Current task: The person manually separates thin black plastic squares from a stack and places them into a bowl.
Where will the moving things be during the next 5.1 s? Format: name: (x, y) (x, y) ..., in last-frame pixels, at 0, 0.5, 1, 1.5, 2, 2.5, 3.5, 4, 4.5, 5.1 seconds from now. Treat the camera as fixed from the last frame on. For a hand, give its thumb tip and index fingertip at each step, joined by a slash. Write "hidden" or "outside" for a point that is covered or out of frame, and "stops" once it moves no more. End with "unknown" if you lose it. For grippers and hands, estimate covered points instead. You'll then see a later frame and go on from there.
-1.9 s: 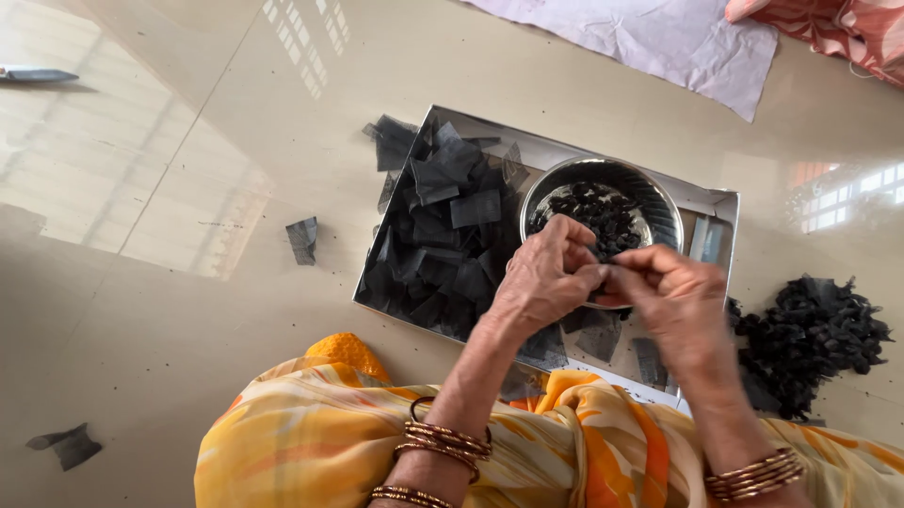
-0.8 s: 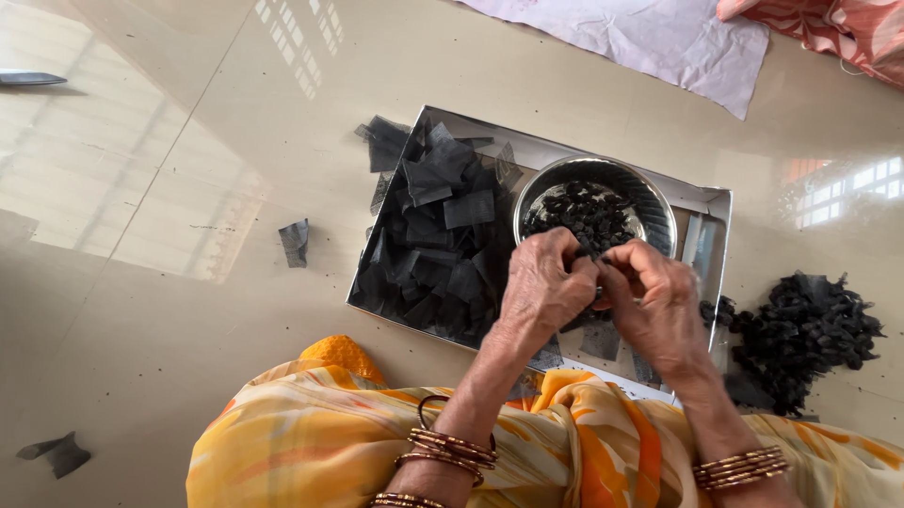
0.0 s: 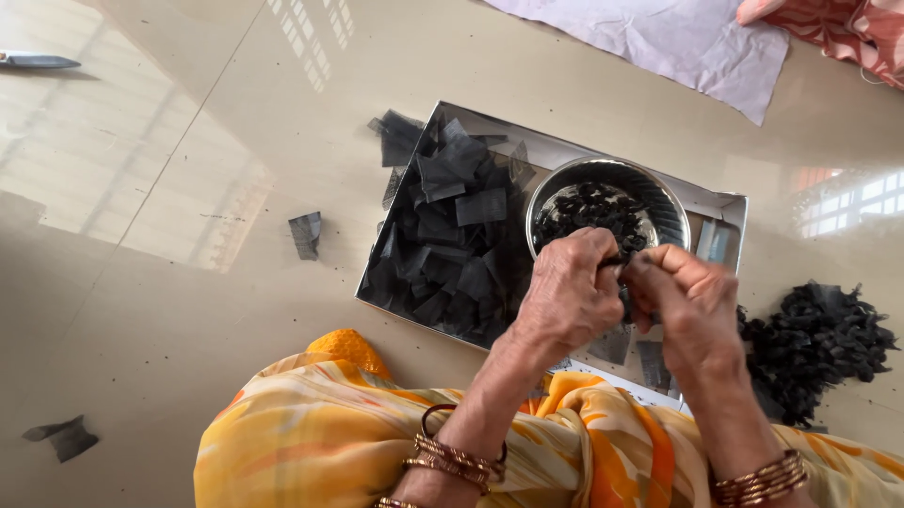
black knotted fabric garland: (621, 275) (600, 250) (617, 255) (612, 262) (621, 277) (620, 266) (632, 274) (612, 308) (598, 298) (594, 265)
left hand: (608, 271)/(607, 266) (599, 245)/(590, 247) (615, 248)/(614, 227) (600, 269)/(617, 231) (615, 268)/(608, 270) (604, 273)/(604, 272) (619, 290)/(607, 267) (583, 275)/(570, 249) (608, 279)/(588, 270) (594, 270)/(585, 243)
right hand: (637, 262)/(626, 279) (625, 265)/(645, 221) (633, 264)/(635, 254) (621, 274)/(612, 257) (641, 268)/(622, 277) (618, 273)/(622, 269) (623, 272)/(631, 272) (650, 279)/(643, 281) (612, 279)/(603, 263) (609, 269)/(604, 264)

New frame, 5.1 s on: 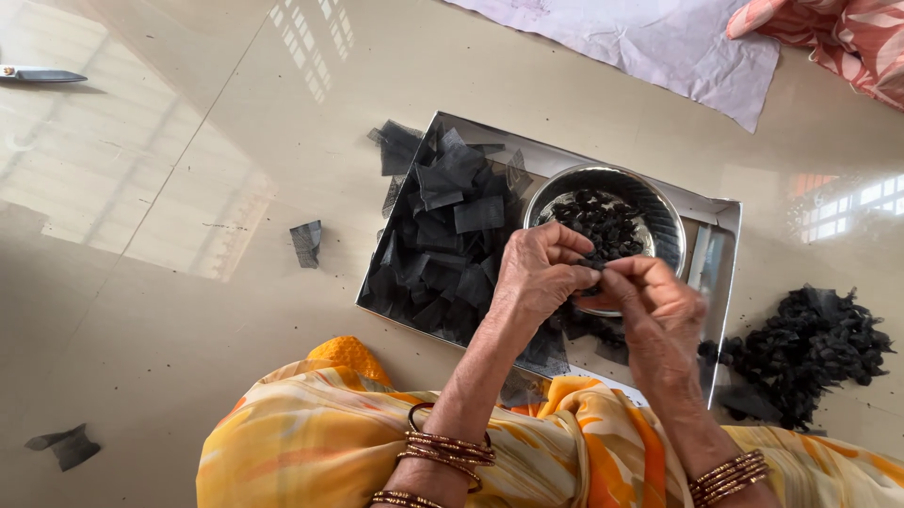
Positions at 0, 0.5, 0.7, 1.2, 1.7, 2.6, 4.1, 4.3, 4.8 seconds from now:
black knotted fabric garland: (593, 271) (589, 272) (596, 273) (602, 291) (603, 289) (597, 310) (591, 282) (593, 281) (586, 294)
left hand: (594, 276)/(584, 250) (591, 283)/(591, 245) (593, 279)/(586, 258) (601, 278)/(595, 282) (596, 274)/(595, 278) (610, 274)/(598, 270) (589, 286)/(584, 283) (586, 288)/(579, 285) (548, 258)/(545, 253)
right hand: (608, 275)/(604, 270) (600, 281)/(590, 272) (603, 277)/(600, 277) (619, 277)/(609, 270) (617, 274)/(608, 272) (611, 280)/(612, 261) (606, 289)/(595, 282) (601, 289)/(587, 289) (617, 296)/(610, 299)

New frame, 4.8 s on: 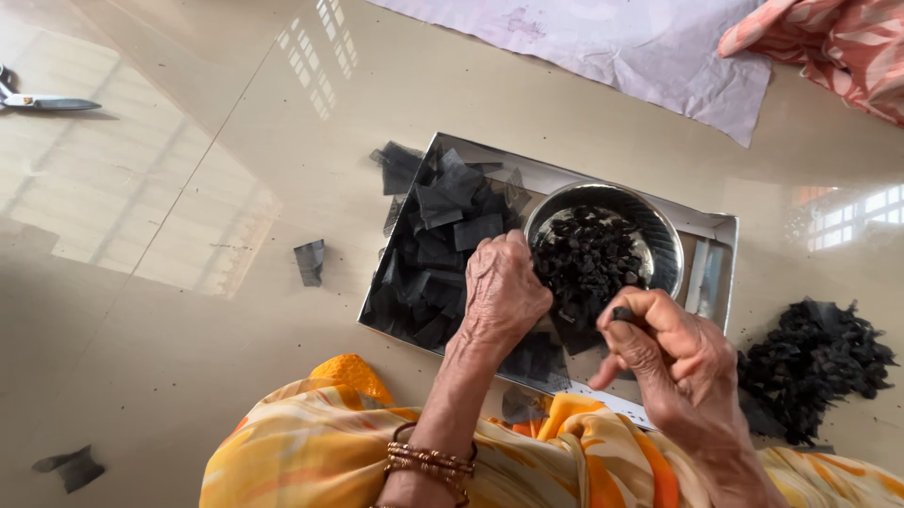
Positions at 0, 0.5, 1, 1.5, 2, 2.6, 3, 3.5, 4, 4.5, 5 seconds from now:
black knotted fabric garland: (579, 310) (574, 325) (586, 300) (575, 324) (588, 311) (579, 307) (575, 321) (589, 326) (591, 315) (597, 303) (590, 299)
left hand: (542, 275)/(538, 271) (594, 297)/(585, 294) (597, 306)/(585, 293) (599, 300)/(579, 306) (579, 308)/(577, 307) (562, 284)/(563, 286) (578, 286)/(573, 286) (604, 300)/(587, 284) (588, 307)/(581, 307) (592, 311)/(578, 301) (568, 273)/(565, 273)
right hand: (609, 312)/(602, 315) (594, 304)/(593, 289) (595, 302)/(594, 301) (599, 302)/(588, 305) (592, 303)/(593, 307) (609, 285)/(609, 267) (582, 310)/(585, 291) (608, 309)/(602, 305) (606, 302)/(595, 308) (599, 298)/(594, 306) (625, 275)/(623, 269)

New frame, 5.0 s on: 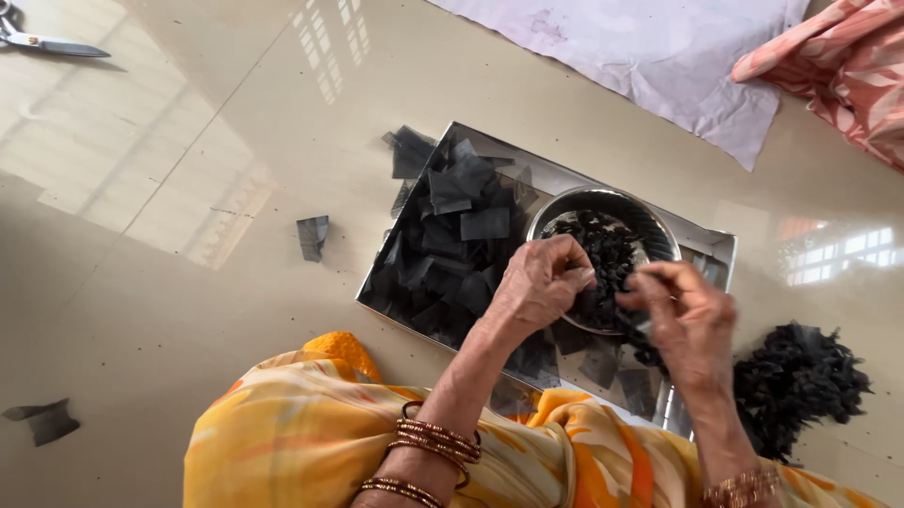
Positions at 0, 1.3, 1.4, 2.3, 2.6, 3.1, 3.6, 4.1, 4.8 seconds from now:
black knotted fabric garland: (600, 299) (599, 321) (598, 318) (606, 299) (597, 301) (590, 309) (594, 298) (591, 317) (588, 298)
left hand: (582, 272)/(578, 272) (596, 325)/(589, 321) (594, 320)/(587, 317) (582, 302)/(578, 299) (571, 291)/(566, 287) (595, 319)/(589, 277) (594, 300)/(586, 298) (591, 299)/(578, 305) (570, 274)/(567, 270)
right hand: (639, 279)/(636, 274) (604, 320)/(602, 335) (600, 317)/(600, 327) (604, 305)/(610, 312) (631, 284)/(629, 275) (603, 303)/(596, 296) (600, 308)/(599, 284) (603, 300)/(595, 300) (628, 284)/(636, 280)

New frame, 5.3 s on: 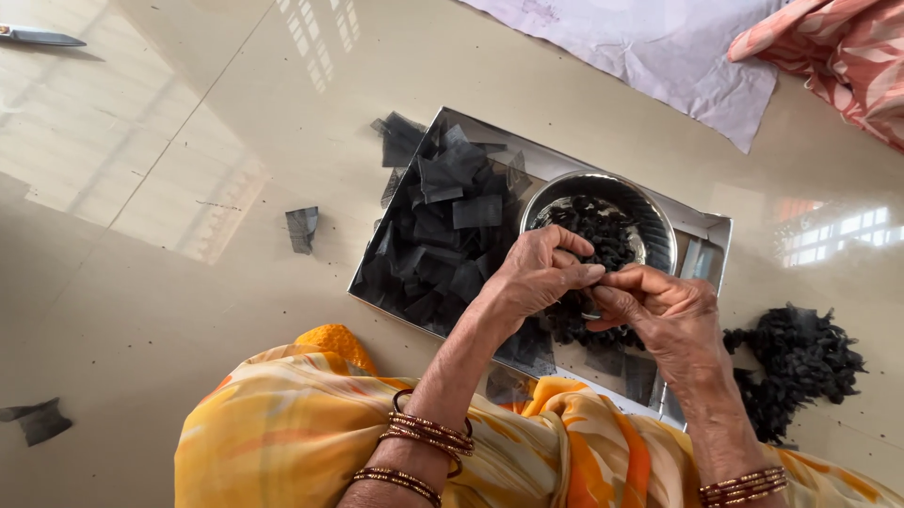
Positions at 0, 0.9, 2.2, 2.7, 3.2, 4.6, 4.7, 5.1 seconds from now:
black knotted fabric garland: (582, 301) (585, 299) (579, 301) (584, 311) (595, 318) (571, 295) (585, 289) (583, 309)
left hand: (601, 278)/(589, 256) (613, 269)/(590, 277) (556, 269)/(550, 263) (604, 280)/(593, 282) (619, 287)/(588, 277) (542, 277)/(540, 263) (554, 272)/(553, 261) (609, 276)/(591, 274)
right hand: (603, 291)/(596, 279) (609, 281)/(608, 271) (639, 284)/(634, 280) (599, 297)/(602, 285) (610, 313)/(606, 306) (621, 287)/(623, 293) (614, 274)/(622, 267) (595, 306)/(590, 292)

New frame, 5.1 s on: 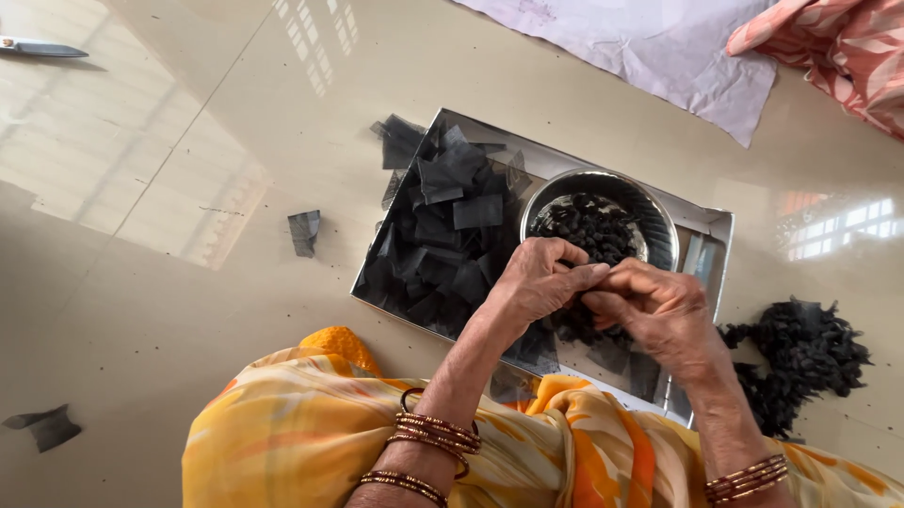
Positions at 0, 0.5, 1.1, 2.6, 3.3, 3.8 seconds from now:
black knotted fabric garland: (578, 303) (591, 311) (589, 305) (592, 286) (577, 305) (580, 313)
left hand: (602, 270)/(586, 269) (605, 294)/(598, 288) (598, 291)/(583, 299) (580, 293)/(570, 288) (590, 278)/(585, 266) (602, 294)/(591, 277)
right hand: (589, 300)/(584, 286) (612, 291)/(602, 301) (600, 292)/(592, 287) (597, 292)/(603, 297) (594, 291)/(587, 274) (590, 297)/(579, 286)

